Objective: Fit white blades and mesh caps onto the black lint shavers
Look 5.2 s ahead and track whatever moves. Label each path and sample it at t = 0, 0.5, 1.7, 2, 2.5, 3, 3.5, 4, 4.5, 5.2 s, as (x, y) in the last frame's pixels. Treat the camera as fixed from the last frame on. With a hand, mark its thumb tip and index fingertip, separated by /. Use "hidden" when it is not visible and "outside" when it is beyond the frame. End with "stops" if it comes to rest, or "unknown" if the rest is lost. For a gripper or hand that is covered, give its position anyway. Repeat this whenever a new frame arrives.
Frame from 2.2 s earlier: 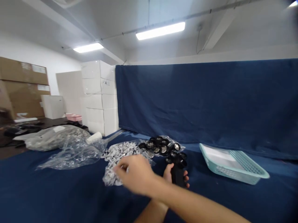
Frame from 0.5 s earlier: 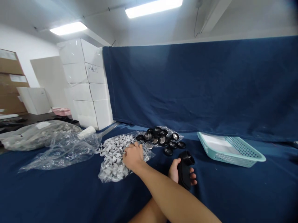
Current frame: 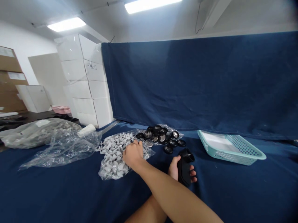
black lint shaver: (184, 167) (184, 167) (184, 167) (183, 166) (178, 162) (180, 164) (182, 165) (179, 163) (181, 165) (188, 170)
white shaver blade: hidden hidden hidden hidden (180, 121) (195, 152) (196, 154) (198, 165) (200, 154) (196, 153)
left hand: (178, 156)/(190, 162) (177, 156)/(189, 162) (177, 155)/(190, 162) (177, 155)/(189, 161) (174, 153)/(183, 157) (176, 153)/(184, 157) (178, 155)/(188, 160) (175, 153)/(185, 158) (179, 154)/(189, 160) (185, 158)/(196, 164)
right hand: (124, 152)/(126, 152) (125, 151)/(126, 152) (126, 150)/(128, 148) (129, 145)/(127, 145) (184, 122)/(182, 122) (200, 149)/(195, 148) (200, 152)/(197, 150) (201, 166)/(200, 163) (203, 158)/(199, 149) (200, 158)/(196, 148)

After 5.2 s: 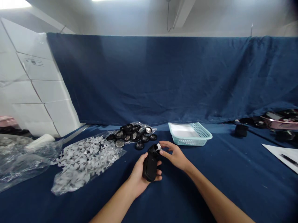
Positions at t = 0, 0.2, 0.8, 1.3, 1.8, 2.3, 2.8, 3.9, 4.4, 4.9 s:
right hand: (161, 152)/(159, 143) (161, 151)/(159, 143) (161, 152)/(158, 146) (159, 152)/(158, 147) (159, 149)/(158, 147) (161, 148)/(160, 149) (161, 149)/(158, 147) (165, 148)/(161, 148) stops

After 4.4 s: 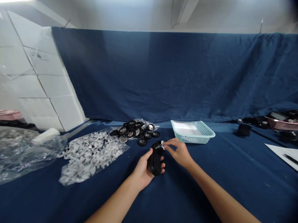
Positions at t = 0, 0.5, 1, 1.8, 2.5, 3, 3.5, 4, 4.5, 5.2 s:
black lint shaver: (155, 159) (156, 159) (155, 160) (155, 159) (155, 160) (150, 159) (141, 155) (152, 159) (162, 166) (154, 165)
white shaver blade: (162, 145) (163, 145) (162, 145) (162, 145) (161, 145) (152, 142) (141, 139) (155, 142) (166, 147) (158, 149)
black-rimmed mesh cap: (142, 142) (142, 142) (142, 142) (142, 142) (142, 142) (142, 142) (159, 137) (179, 130) (176, 142) (171, 165)
left hand: (153, 149)/(162, 153) (154, 149)/(162, 153) (153, 149)/(162, 152) (153, 149)/(161, 153) (152, 149)/(161, 153) (144, 151)/(154, 152) (133, 149)/(144, 146) (147, 150)/(158, 150) (157, 153)/(169, 155) (150, 146)/(161, 155)
right hand: (166, 146)/(162, 144) (166, 145)/(164, 144) (168, 145)/(164, 144) (170, 147)/(163, 144) (172, 147)/(166, 147) (161, 133)/(160, 134) (139, 136)/(139, 135) (179, 127)/(176, 129) (178, 146)/(177, 140) (166, 164)/(160, 155)

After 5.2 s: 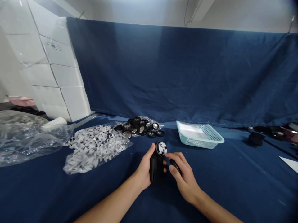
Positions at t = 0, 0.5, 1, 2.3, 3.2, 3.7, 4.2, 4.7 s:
right hand: (171, 165)/(165, 155) (169, 164)/(166, 149) (171, 165)/(169, 153) (171, 164)/(168, 152) (168, 166)/(166, 148) (167, 169)/(165, 153) (167, 168)/(165, 152) (168, 167)/(167, 150)

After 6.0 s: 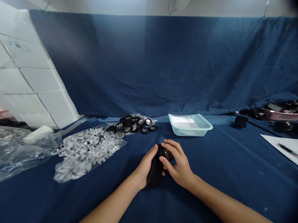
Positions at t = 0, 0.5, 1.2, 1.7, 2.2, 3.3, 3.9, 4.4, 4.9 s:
left hand: (158, 146)/(165, 152) (155, 144)/(166, 155) (155, 145)/(166, 160) (158, 146)/(164, 155) (153, 144)/(162, 155) (155, 145)/(160, 152) (159, 148)/(159, 148) (157, 147)/(159, 150) (155, 145)/(159, 151)
right hand: (163, 158)/(162, 145) (165, 157)/(166, 140) (168, 162)/(162, 148) (164, 156)/(165, 142) (167, 151)/(164, 145) (166, 157)/(167, 138) (166, 153)/(166, 141) (163, 155)/(165, 149) (163, 154)/(168, 156)

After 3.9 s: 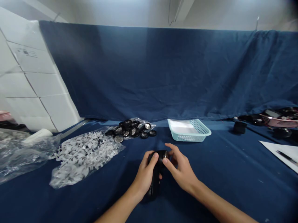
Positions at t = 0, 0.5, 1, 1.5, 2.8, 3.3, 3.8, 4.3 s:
left hand: (158, 153)/(158, 153) (156, 152)/(158, 155) (154, 149)/(158, 156) (154, 149)/(162, 163) (155, 150)/(159, 159) (155, 150)/(159, 158) (154, 149)/(159, 158) (153, 149)/(162, 164)
right hand: (165, 158)/(165, 146) (162, 160)/(164, 154) (162, 159)/(167, 161) (164, 163)/(164, 148) (162, 162)/(163, 150) (162, 162)/(166, 144) (163, 160)/(165, 143) (162, 163)/(164, 146)

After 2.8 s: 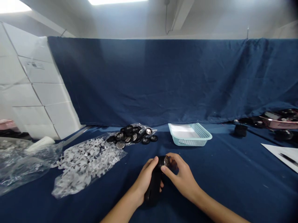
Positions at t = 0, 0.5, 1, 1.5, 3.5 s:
black-rimmed mesh cap: (166, 162) (166, 162) (166, 162) (164, 162) (158, 157)
left hand: (157, 156)/(161, 165) (157, 156)/(161, 164) (156, 155)/(161, 164) (155, 155)/(164, 170) (148, 154)/(161, 164)
right hand: (164, 168)/(165, 155) (164, 168)/(167, 149) (165, 166)/(167, 149) (164, 169)/(166, 151) unknown

